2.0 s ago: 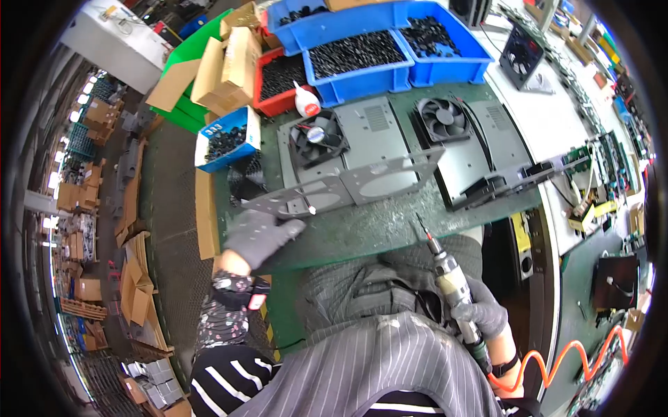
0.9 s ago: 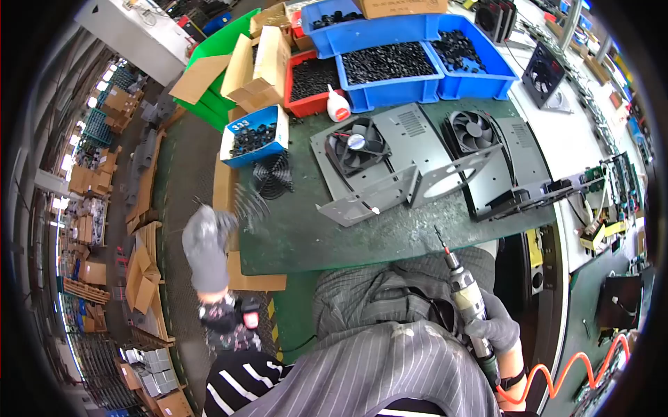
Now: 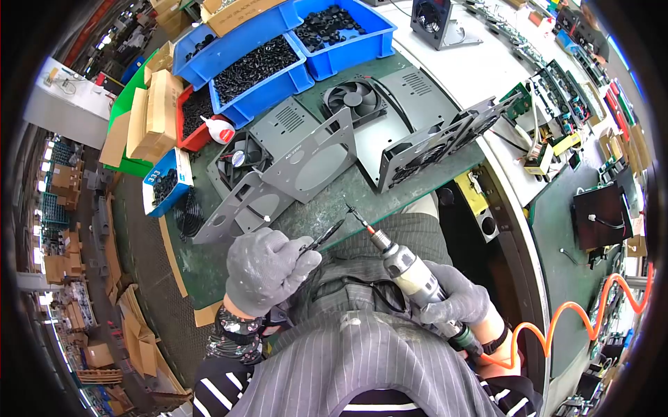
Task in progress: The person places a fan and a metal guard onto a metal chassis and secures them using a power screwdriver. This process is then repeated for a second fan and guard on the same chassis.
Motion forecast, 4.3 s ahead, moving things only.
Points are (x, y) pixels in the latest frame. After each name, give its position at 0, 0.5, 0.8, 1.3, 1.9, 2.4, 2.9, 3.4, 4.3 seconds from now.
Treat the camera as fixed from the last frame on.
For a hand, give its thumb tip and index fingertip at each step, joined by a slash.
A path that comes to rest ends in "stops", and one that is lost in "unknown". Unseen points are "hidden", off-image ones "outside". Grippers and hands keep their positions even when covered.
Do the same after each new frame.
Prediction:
pneumatic power screwdriver: (415, 279) (414, 232) (410, 228) (408, 226) (401, 220) stops
round black wire fan guard: (326, 234) (326, 179) (324, 171) (326, 169) (325, 162) (331, 167) (336, 171) (340, 175) hidden
black square cooling fan: (353, 101) (353, 101) (353, 101) (353, 101) (353, 101) (349, 95) (293, 168) (305, 152) (301, 154)
left hand: (321, 253)/(305, 245) (312, 212)/(301, 211) (306, 209)/(304, 186) (305, 206)/(297, 205) (270, 90)/(269, 92) (330, 86)/(317, 85) (295, 130)/(292, 129) (305, 137)/(285, 156) (298, 139)/(294, 155)
right hand: (426, 322)/(400, 285) (428, 262)/(397, 229) (418, 259)/(389, 226) (421, 261)/(389, 224) (419, 248)/(384, 221) (415, 248)/(386, 227) (413, 245)/(390, 228) (419, 252)/(395, 231) (409, 256)/(394, 231)

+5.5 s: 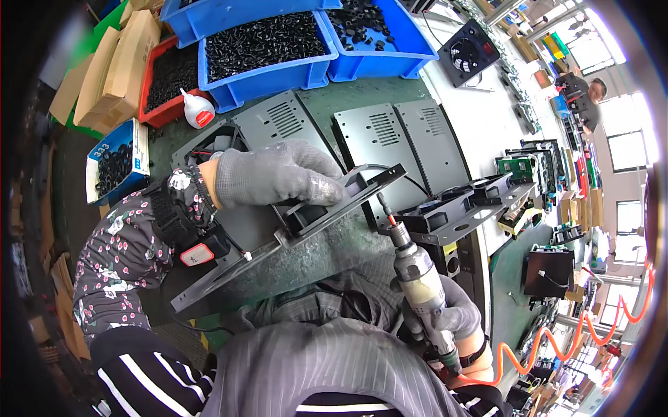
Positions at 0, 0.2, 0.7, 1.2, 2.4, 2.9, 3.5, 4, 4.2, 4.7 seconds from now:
pneumatic power screwdriver: (423, 289) (423, 295) (399, 296) (381, 305) (376, 314) (382, 338) (389, 331) (391, 330) (380, 331) (372, 330)
round black wire fan guard: hidden hidden (352, 229) (342, 225) (340, 223) (340, 223) (340, 223) (340, 223) (340, 223) (345, 225)
black square cooling fan: (322, 206) (323, 211) (348, 220) (354, 227) hidden hidden hidden hidden hidden hidden
gray L-shaped metal chassis: (309, 188) (309, 188) (324, 195) (321, 191) (321, 192) (321, 192) (321, 192) (321, 192) (321, 192) (329, 193)
left hand: (343, 192)/(312, 202) (350, 208)/(312, 215) (313, 231)/(307, 223) (309, 218)/(296, 215) (302, 274)/(318, 264) (310, 272)/(325, 262) (311, 287)/(291, 251) (325, 299)/(332, 279) (346, 296)/(344, 257) (338, 274)/(320, 204)
right hand: (443, 324)/(398, 281) (444, 340)/(403, 299) (400, 318)/(380, 294) (383, 333)/(360, 301) (376, 340)/(360, 307) (389, 374)/(365, 338) (392, 364)/(369, 334) (394, 361)/(372, 327) (386, 366)/(365, 329) (372, 367)/(352, 323)

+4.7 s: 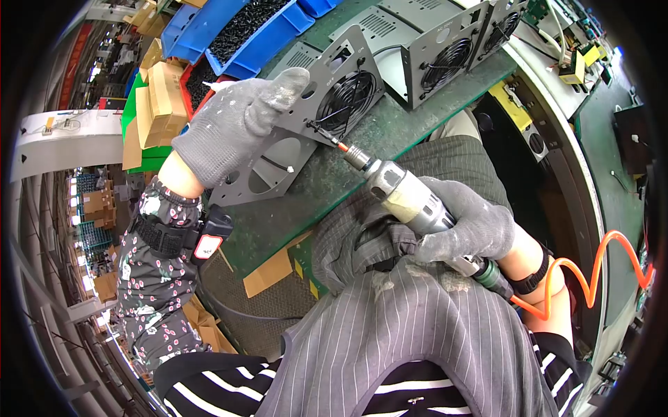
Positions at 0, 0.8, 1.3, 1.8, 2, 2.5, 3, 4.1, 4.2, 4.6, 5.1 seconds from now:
pneumatic power screwdriver: (414, 206) (407, 210) (397, 214) (442, 204) (440, 203) (429, 209) (424, 235) (408, 204) (407, 204) (401, 201) (402, 196)
left hand: (299, 117)/(299, 87) (300, 101)/(296, 91) (307, 91)/(299, 86) (330, 178)/(355, 169) (330, 174)/(353, 164) (318, 167)/(340, 156) (322, 167)/(340, 181) (333, 95)/(268, 116) (337, 103)/(272, 112) (292, 100)/(287, 102) (300, 102)/(279, 106)
right hand: (416, 254)/(398, 208) (431, 245)/(396, 225) (404, 252)/(378, 219) (444, 237)/(428, 208) (440, 235)/(428, 208) (439, 249)/(410, 208) (433, 283)/(410, 245) (406, 230)/(395, 213) (403, 229)/(392, 213) (399, 227)/(389, 209) (396, 221)/(390, 203)

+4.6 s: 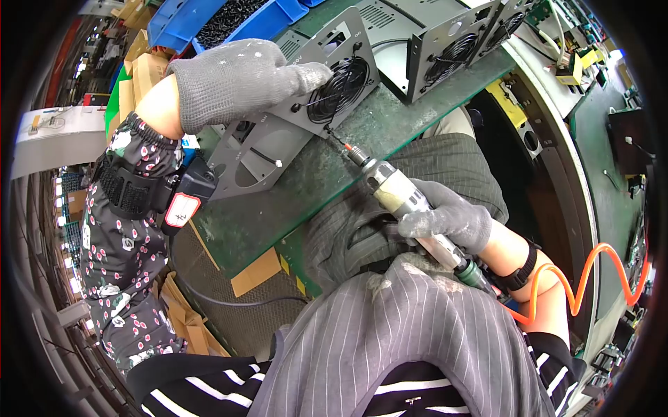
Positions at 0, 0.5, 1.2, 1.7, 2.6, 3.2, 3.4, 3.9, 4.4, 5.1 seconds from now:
pneumatic power screwdriver: (402, 198) (403, 193) (453, 187) (452, 197) (452, 153) (443, 148) (444, 146) (449, 161) (442, 183) (431, 187)
round black wire fan guard: (338, 90) (338, 89) (337, 93) (337, 93) (339, 87) (342, 82) (341, 82) (341, 82) (366, 78) (354, 92)
gray L-shaped metal chassis: (323, 72) (323, 71) (312, 75) (312, 75) (316, 72) (319, 71) (318, 72) (318, 71) (338, 68) (326, 75)
left hand: (287, 89)/(281, 91) (296, 91)/(273, 95) (342, 137)/(361, 136) (346, 116)/(371, 119) (338, 72)/(313, 72) (339, 65)/(312, 73) (332, 66)/(306, 65) (338, 58)/(304, 67) (352, 32)/(321, 20) (327, 166)/(354, 155)
right hand: (402, 226)/(387, 206) (398, 220)/(388, 200) (463, 227)/(429, 189) (461, 232)/(432, 209) (462, 178)/(434, 167) (456, 165)/(431, 165) (463, 162)/(425, 162) (454, 183)/(429, 165) (438, 210)/(429, 186) (424, 220)/(420, 187)

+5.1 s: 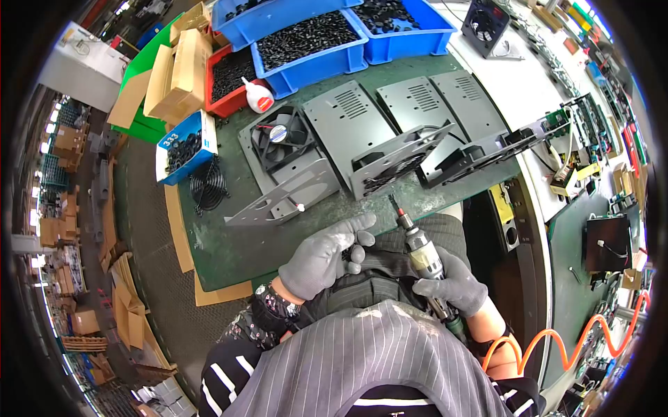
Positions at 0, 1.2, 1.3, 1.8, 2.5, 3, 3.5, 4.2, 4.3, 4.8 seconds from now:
pneumatic power screwdriver: (426, 262) (381, 310) (380, 311) (387, 307) (397, 298) (413, 281) (406, 286) (405, 314) (403, 317) (411, 309)
round black wire fan guard: (208, 185) (208, 185) (208, 185) (208, 185) (208, 185) (208, 185) (209, 186) (264, 275) (275, 274) (311, 276)
left hand: (352, 225)/(373, 219) (294, 232)/(320, 217) (298, 231)/(319, 215) (300, 229)/(315, 206) (306, 253)/(330, 257) (298, 236)/(300, 227) (218, 207)/(193, 179) (245, 292)/(244, 302) (258, 293)/(254, 299) (302, 307)/(293, 288)
right hand: (416, 288)/(414, 259) (384, 355)/(368, 311) (382, 355)/(368, 314) (388, 347)/(367, 304) (404, 339)/(377, 295) (419, 310)/(403, 285) (413, 315)/(398, 285) (410, 352)/(388, 312) (410, 355)/(389, 316) (418, 347)/(393, 308)

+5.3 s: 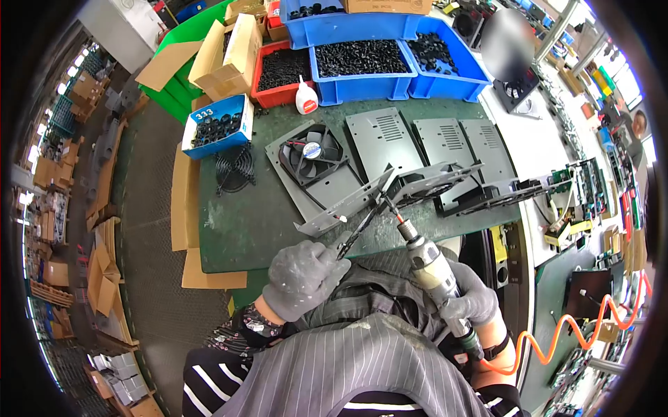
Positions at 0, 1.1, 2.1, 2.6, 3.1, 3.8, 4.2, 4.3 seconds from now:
pneumatic power screwdriver: (436, 278) (427, 275) (427, 278) (426, 278) (426, 278) (402, 279) (389, 286) (382, 291)
round black wire fan guard: (361, 227) (353, 211) (352, 217) hidden hidden (352, 211) (345, 211) (342, 212)
black square cooling fan: (311, 154) (319, 95) (330, 201) (330, 207) (331, 211) (331, 201) stops
left hand: (345, 265)/(334, 260) (316, 119)/(312, 117) (360, 181)/(351, 184) (349, 187)/(359, 185) (348, 192)/(357, 189) (269, 191)/(317, 201) (297, 221)/(298, 204) (303, 220)/(309, 204)
right hand: (447, 314)/(419, 279) (438, 310)/(406, 275) (431, 316)/(413, 279) (435, 319)/(411, 283) (426, 320)/(405, 276) (399, 298)/(385, 267) (384, 315)/(373, 282) (377, 322)/(368, 289)

